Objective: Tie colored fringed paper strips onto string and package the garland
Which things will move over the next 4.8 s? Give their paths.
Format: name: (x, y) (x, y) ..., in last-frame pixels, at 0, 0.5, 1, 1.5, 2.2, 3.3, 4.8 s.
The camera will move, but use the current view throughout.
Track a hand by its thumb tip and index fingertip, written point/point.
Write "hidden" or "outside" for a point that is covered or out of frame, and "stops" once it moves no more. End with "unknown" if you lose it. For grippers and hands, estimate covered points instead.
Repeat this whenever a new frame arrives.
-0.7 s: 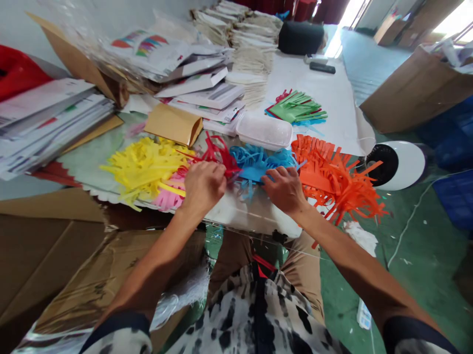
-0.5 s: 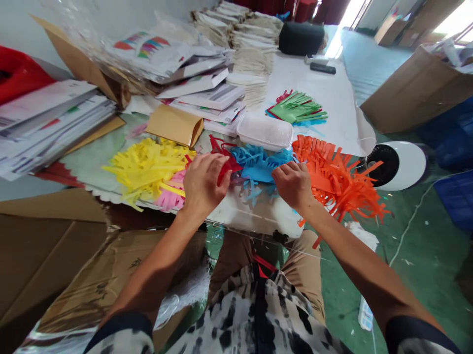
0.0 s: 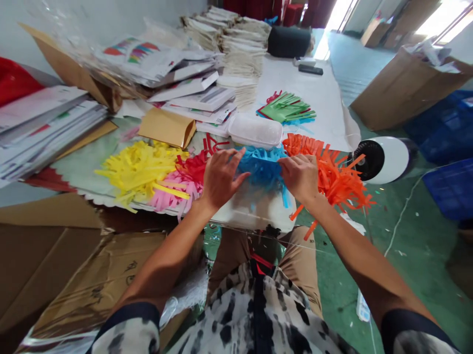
blue fringed paper strip: (261, 165) (272, 168) (272, 172) (255, 169) (255, 168) hidden (273, 266)
left hand: (252, 173)/(248, 151) (264, 168)/(262, 169) (262, 181)/(263, 179) (250, 176)/(246, 165) (249, 168)/(247, 169) (245, 155)/(247, 142) (275, 235)/(277, 234)
right hand: (279, 163)/(276, 165) (348, 228)/(344, 222) (316, 211)/(319, 200) (266, 172)/(266, 178) (263, 172)/(258, 174) unknown

